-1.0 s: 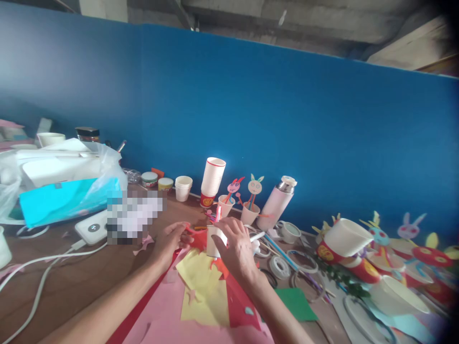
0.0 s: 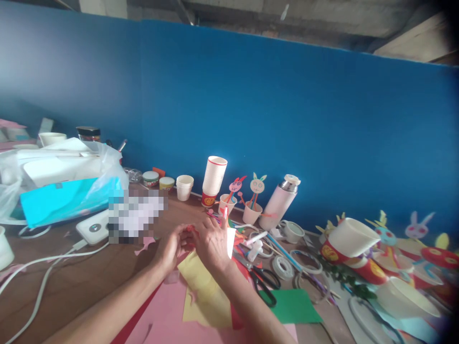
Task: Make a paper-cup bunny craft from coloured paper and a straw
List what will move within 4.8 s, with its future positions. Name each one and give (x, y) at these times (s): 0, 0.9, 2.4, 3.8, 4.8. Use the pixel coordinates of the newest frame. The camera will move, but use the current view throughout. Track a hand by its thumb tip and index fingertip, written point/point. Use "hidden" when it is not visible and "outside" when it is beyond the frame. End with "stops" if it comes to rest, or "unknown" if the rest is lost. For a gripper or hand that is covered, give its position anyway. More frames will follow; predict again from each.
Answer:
white paper cup craft with straws and paper bunny decorations: (229, 241) (229, 241) (219, 240) stops
left hand: (190, 227)/(192, 230) (194, 231)/(194, 231) (191, 227)/(191, 224) (182, 224)/(184, 217) (191, 218)/(198, 222)
right hand: (199, 230)/(196, 232) (197, 232)/(196, 234) (223, 247)/(225, 236) (220, 251)/(226, 237) (221, 250)/(226, 234)

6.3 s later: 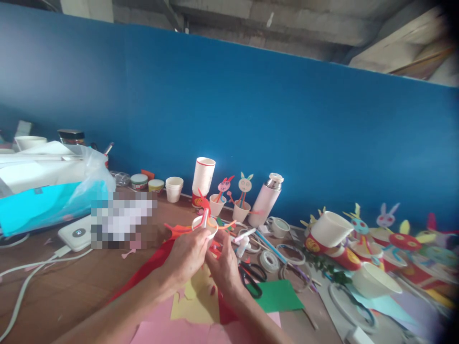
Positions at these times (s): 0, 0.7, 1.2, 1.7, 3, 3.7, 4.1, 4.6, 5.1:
white paper cup craft with straws and paper bunny decorations: (204, 227) (196, 229) (193, 228) stops
left hand: (206, 237)/(210, 241) (191, 232)/(194, 232) (198, 232)/(209, 225) (218, 239)/(229, 233) (216, 231)/(221, 231) stops
right hand: (208, 249)/(214, 232) (230, 231)/(229, 228) (228, 232)/(225, 230) (224, 235)/(219, 232) (229, 232)/(226, 232) (228, 236)/(227, 231) (227, 240)/(226, 233) (227, 242)/(222, 240) (226, 241)/(223, 235)

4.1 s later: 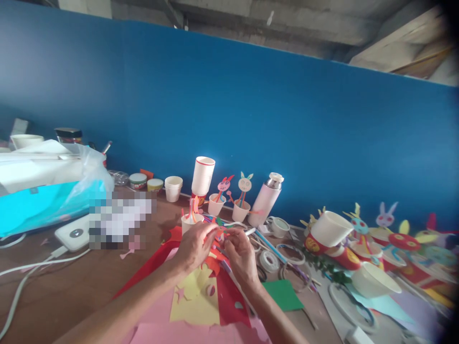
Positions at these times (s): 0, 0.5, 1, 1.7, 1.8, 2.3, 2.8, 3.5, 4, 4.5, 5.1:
white glue tube: hidden hidden hidden hidden hidden (241, 247) (243, 243) (236, 242) (230, 258) (229, 259) (236, 252)
left hand: (217, 232)/(220, 230) (216, 233)/(221, 230) (215, 232)/(221, 230) (216, 233)/(222, 229) (216, 233)/(222, 229) (218, 235)/(222, 233) (217, 235)/(222, 233) (217, 234)/(222, 231) (218, 236)/(225, 232) (221, 240)/(229, 240) (219, 237)/(227, 238)
right hand: (227, 241)/(225, 233) (227, 242)/(222, 240) (226, 242)/(223, 235) (225, 252)/(220, 253) (224, 254)/(219, 256) (249, 237)/(244, 239) (245, 245)/(245, 238) (238, 241)/(231, 238) (231, 243)/(223, 257) (229, 242)/(219, 263) (238, 237)/(229, 253)

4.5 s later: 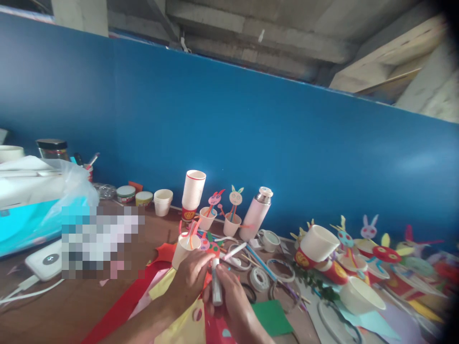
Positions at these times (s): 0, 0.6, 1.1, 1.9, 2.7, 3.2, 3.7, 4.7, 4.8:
white glue tube: (217, 284) (224, 275) (218, 285) (216, 285) (217, 284) (230, 271) (234, 257) hidden hidden
left hand: (210, 262)/(218, 261) (208, 259)/(216, 258) (211, 261)/(217, 265) (212, 263)/(217, 268) (212, 263)/(217, 270) (209, 259)/(216, 258) (208, 257)/(214, 254) stops
right hand: (217, 264)/(206, 289) (227, 258)/(217, 275) (220, 264)/(211, 293) (219, 265)/(209, 287) (220, 264)/(211, 286) (234, 254)/(224, 264) (237, 260)/(234, 253) (244, 265)/(242, 261) (246, 264)/(244, 262)

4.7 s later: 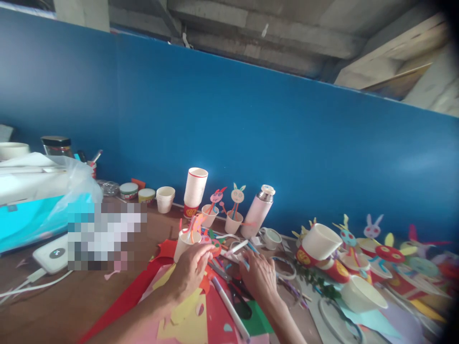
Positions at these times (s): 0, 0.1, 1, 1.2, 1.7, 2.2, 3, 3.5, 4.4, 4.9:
small pink oval paper cutout: (200, 309) (200, 309) (200, 309) (200, 309) (199, 308) (226, 258) hidden hidden hidden hidden
left hand: (209, 254)/(215, 249) (208, 254)/(215, 249) (208, 252)/(215, 245) (207, 253)/(214, 247) (208, 253)/(215, 249) (210, 254)/(215, 251) (213, 259)/(220, 258) (213, 259)/(220, 259) (215, 262)/(219, 262) (215, 260)/(218, 264)
right hand: (246, 262)/(244, 258) (247, 261)/(246, 259) (224, 271)/(220, 278) (212, 291)/(208, 303) (201, 305)/(201, 308) (234, 260)/(225, 260) (226, 261)/(219, 255) (227, 263)/(220, 259) (226, 265)/(219, 266) (231, 252)/(225, 266)

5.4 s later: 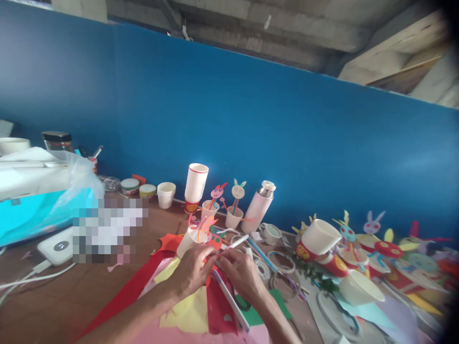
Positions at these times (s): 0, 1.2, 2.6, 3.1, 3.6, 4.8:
white paper cup craft with straws and paper bunny decorations: (189, 242) (191, 239) hidden (196, 248) (196, 246) (211, 250)
left hand: (216, 254)/(218, 258) (205, 244)/(214, 240) unknown
right hand: (224, 257)/(220, 267) (228, 257)/(223, 263) (233, 253)/(227, 259) (233, 252)/(226, 256) (233, 252)/(226, 246) (209, 270)/(218, 245)

